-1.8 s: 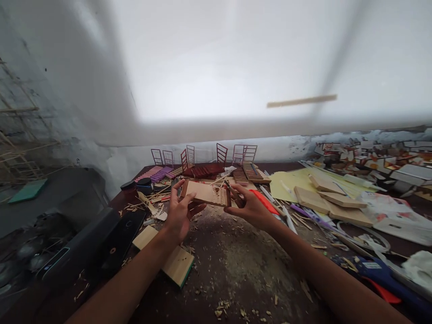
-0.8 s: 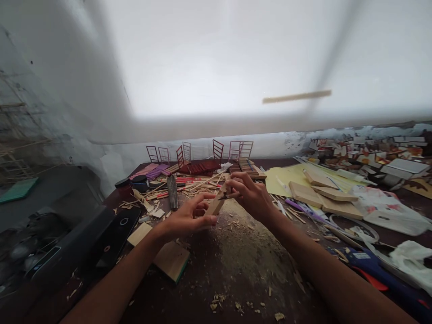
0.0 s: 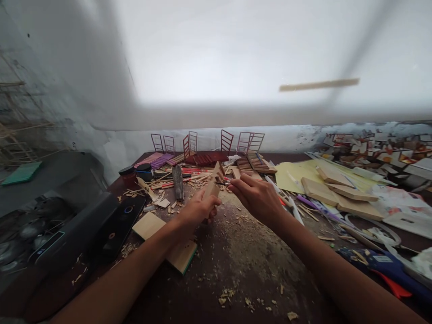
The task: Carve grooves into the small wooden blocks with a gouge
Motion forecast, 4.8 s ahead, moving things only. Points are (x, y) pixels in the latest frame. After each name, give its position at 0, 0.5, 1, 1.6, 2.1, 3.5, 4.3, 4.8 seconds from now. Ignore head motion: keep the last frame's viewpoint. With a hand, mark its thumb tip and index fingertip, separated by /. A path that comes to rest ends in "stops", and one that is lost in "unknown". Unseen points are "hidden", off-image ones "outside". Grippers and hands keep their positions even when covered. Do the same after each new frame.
small grooved wooden block: (213, 186) (213, 190) (215, 196) (214, 196) (218, 197) (215, 203) (213, 206) (214, 208)
small thin metal gouge: (227, 182) (223, 189) (223, 190) (220, 192) (225, 195) hidden (221, 192) (224, 193)
left hand: (224, 200)/(218, 196) (220, 207)/(218, 205) (221, 210)/(217, 207) (219, 211)/(217, 206) (224, 213)/(222, 209) (219, 213)/(221, 213) (218, 211)/(223, 211) (218, 215)/(224, 215)
right hand: (230, 187)/(231, 189) (226, 191)/(236, 204) (226, 192)/(237, 205) (225, 192)/(230, 206) (226, 196)/(234, 219) unknown

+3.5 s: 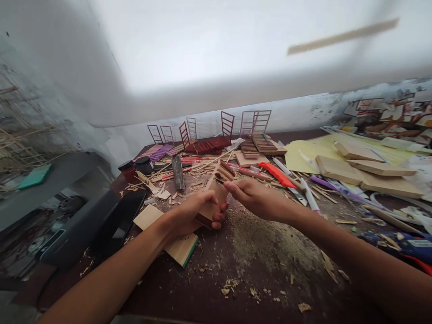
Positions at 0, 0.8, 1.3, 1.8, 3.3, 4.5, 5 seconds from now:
small grooved wooden block: (215, 192) (213, 195) (214, 197) (213, 197) (212, 197) (209, 199) (216, 199)
small thin metal gouge: hidden (222, 179) (225, 180) (223, 183) (219, 180) (225, 170) (228, 173)
left hand: (219, 202)/(222, 201) (218, 200)/(225, 199) (219, 204)/(226, 203) (218, 203)/(226, 203) (221, 192)/(227, 190) (214, 193)/(228, 191) (224, 195)/(228, 191)

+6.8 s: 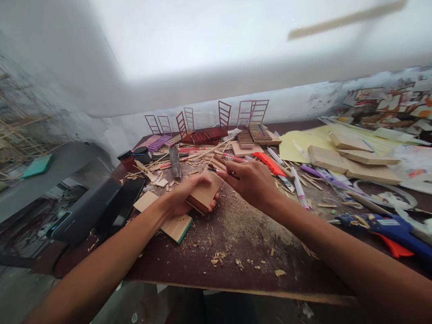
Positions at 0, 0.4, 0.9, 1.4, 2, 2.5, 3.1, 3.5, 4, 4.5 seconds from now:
small grooved wooden block: (207, 187) (207, 187) (207, 188) (217, 194) (213, 175) (208, 164) (206, 169) (207, 172) stops
small thin metal gouge: (214, 170) (216, 170) (214, 162) (212, 151) (220, 162) (221, 163) (224, 161) (225, 161) (226, 159) (231, 154)
left hand: (213, 182)/(218, 186) (214, 182)/(218, 184) (214, 182)/(218, 185) (226, 186)/(228, 190) (220, 176)/(219, 177) (216, 172)/(216, 178) (215, 168)/(218, 166) (212, 169)/(220, 168) (213, 171)/(219, 170) (214, 173)/(218, 171)
right hand: (219, 171)/(227, 180) (217, 171)/(231, 182) (221, 173)/(224, 177) (219, 151)/(236, 162) (225, 163)/(238, 171) (225, 166)/(237, 172) (228, 162)/(237, 169) (229, 161)/(239, 170) (229, 160)/(238, 169) (234, 154)/(241, 164)

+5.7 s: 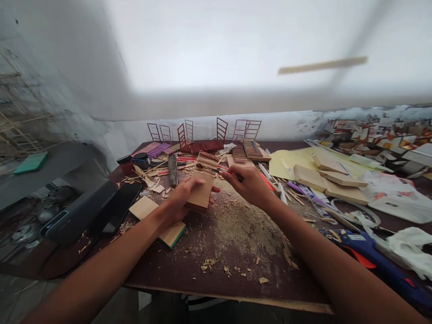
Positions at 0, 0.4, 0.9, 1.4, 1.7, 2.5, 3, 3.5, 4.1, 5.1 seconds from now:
small grooved wooden block: (202, 184) (204, 181) (205, 173) (204, 171) (203, 171) (201, 174) (201, 173) (200, 172) (201, 172) (205, 179)
small thin metal gouge: (219, 172) (217, 174) (212, 178) (212, 176) (215, 174) (210, 179) (208, 179) (207, 178) (208, 181) (217, 169)
left hand: (207, 181)/(212, 182) (209, 181)/(213, 181) (210, 183)/(209, 189) (206, 183)/(207, 171) (206, 182)/(209, 177) (204, 183)/(204, 188) (204, 184)/(203, 189) (203, 183)/(203, 188) (204, 183)/(204, 189) (212, 180)/(213, 184)
right hand: (222, 173)/(230, 181) (221, 174)/(230, 183) (217, 178)/(223, 185) (216, 177)/(226, 186) (218, 175)/(228, 186) (213, 179)/(225, 191) (211, 179)/(220, 193) (209, 180)/(219, 193) (209, 178)/(214, 196) (220, 169)/(228, 184)

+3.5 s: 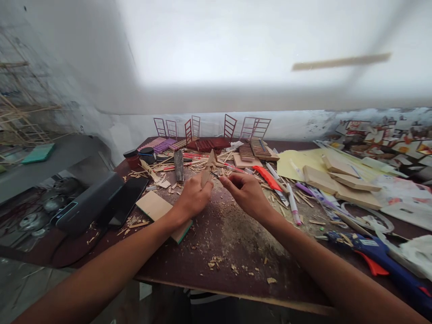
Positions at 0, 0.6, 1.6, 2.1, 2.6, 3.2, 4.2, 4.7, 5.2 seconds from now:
small grooved wooden block: (208, 169) (209, 169) (214, 176) (213, 178) (220, 189) (227, 201) (229, 212) stops
small thin metal gouge: (216, 176) (216, 179) (227, 167) (226, 170) (230, 165) (230, 171) (242, 209) (242, 207) (241, 205)
left hand: (211, 181)/(211, 186) (212, 180)/(211, 186) (221, 178)/(221, 182) (220, 176)/(219, 176) unknown
right hand: (218, 178)/(227, 191) (219, 176)/(222, 195) (230, 168)/(237, 182) (230, 171)/(237, 182) (235, 164)/(239, 178) (234, 177)/(240, 185) (254, 217)/(264, 222) unknown

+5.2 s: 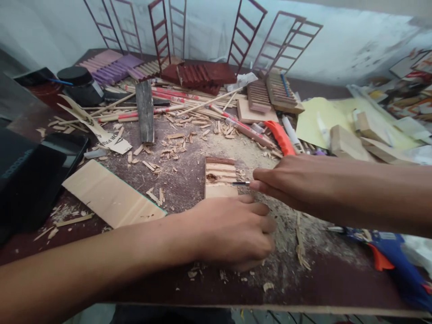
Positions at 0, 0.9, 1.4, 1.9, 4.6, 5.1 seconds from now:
small thin metal gouge: (243, 184) (237, 183) (232, 183) (226, 183) (222, 182) (239, 152)
right hand: (256, 187)/(275, 198) (261, 189)/(266, 197) unknown

